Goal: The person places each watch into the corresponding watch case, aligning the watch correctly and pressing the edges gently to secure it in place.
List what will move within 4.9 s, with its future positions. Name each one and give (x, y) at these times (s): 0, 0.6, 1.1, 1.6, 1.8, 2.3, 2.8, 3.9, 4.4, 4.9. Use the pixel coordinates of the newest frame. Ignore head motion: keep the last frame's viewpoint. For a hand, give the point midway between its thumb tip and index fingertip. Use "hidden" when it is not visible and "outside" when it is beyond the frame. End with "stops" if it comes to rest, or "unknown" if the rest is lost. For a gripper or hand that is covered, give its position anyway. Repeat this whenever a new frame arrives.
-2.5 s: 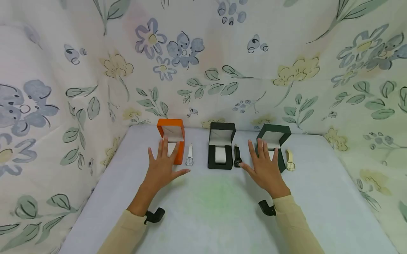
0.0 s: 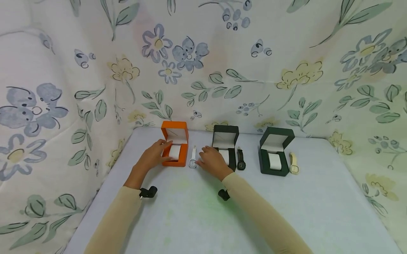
white wristwatch: (193, 162) (193, 162) (192, 162) (190, 161) (190, 161) (190, 162) (194, 160) (202, 157) (210, 153) (216, 151)
white watch cushion: (174, 152) (174, 152) (175, 153) (175, 152) (175, 152) (174, 151) (174, 151) (174, 148) (182, 149) (193, 152)
left hand: (171, 152) (172, 154) (173, 154) (173, 154) (173, 154) (172, 153) (172, 152) (172, 149) (180, 151) (192, 154)
right hand: (197, 160) (195, 166) (193, 168) (190, 168) (190, 168) (189, 166) (193, 164) (202, 161) (208, 157) (216, 155)

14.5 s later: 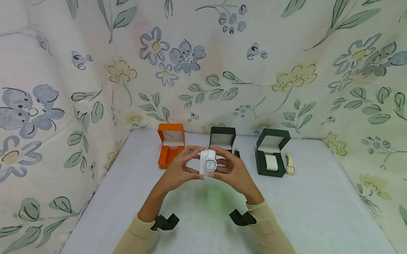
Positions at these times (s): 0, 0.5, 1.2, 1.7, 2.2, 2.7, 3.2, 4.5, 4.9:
white wristwatch: (210, 164) (210, 164) (207, 162) (208, 163) (208, 162) (206, 162) (205, 162) (194, 159) (189, 158)
white watch cushion: (205, 162) (205, 162) (204, 161) (204, 162) (204, 162) (204, 161) (202, 161) (192, 160) (188, 159)
left hand: (204, 163) (205, 163) (202, 162) (203, 163) (202, 162) (202, 162) (201, 161) (189, 160) (184, 158)
right hand: (210, 162) (210, 162) (211, 162) (210, 164) (210, 164) (209, 163) (207, 163) (196, 161) (191, 159)

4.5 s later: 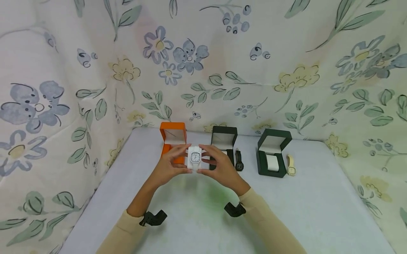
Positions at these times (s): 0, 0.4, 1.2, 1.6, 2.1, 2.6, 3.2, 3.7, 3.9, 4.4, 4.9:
white wristwatch: (195, 157) (191, 156) (184, 152) (180, 151) (177, 149) (175, 149) stops
white watch cushion: (194, 158) (189, 157) (183, 153) (180, 153) (176, 151) (174, 151) (173, 150) stops
left hand: (190, 158) (186, 157) (181, 153) (176, 152) (173, 151) (171, 150) (169, 150) stops
right hand: (198, 160) (192, 158) (187, 154) (183, 153) (179, 150) (177, 151) (176, 150) (175, 151) stops

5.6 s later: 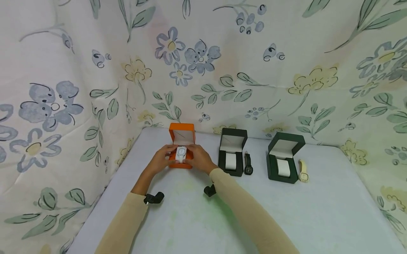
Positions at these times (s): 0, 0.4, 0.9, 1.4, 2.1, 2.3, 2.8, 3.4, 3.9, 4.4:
right hand: (183, 154) (190, 139) (197, 126) (195, 126) (190, 128) (189, 130) (189, 134) (188, 140) (188, 145) (188, 147)

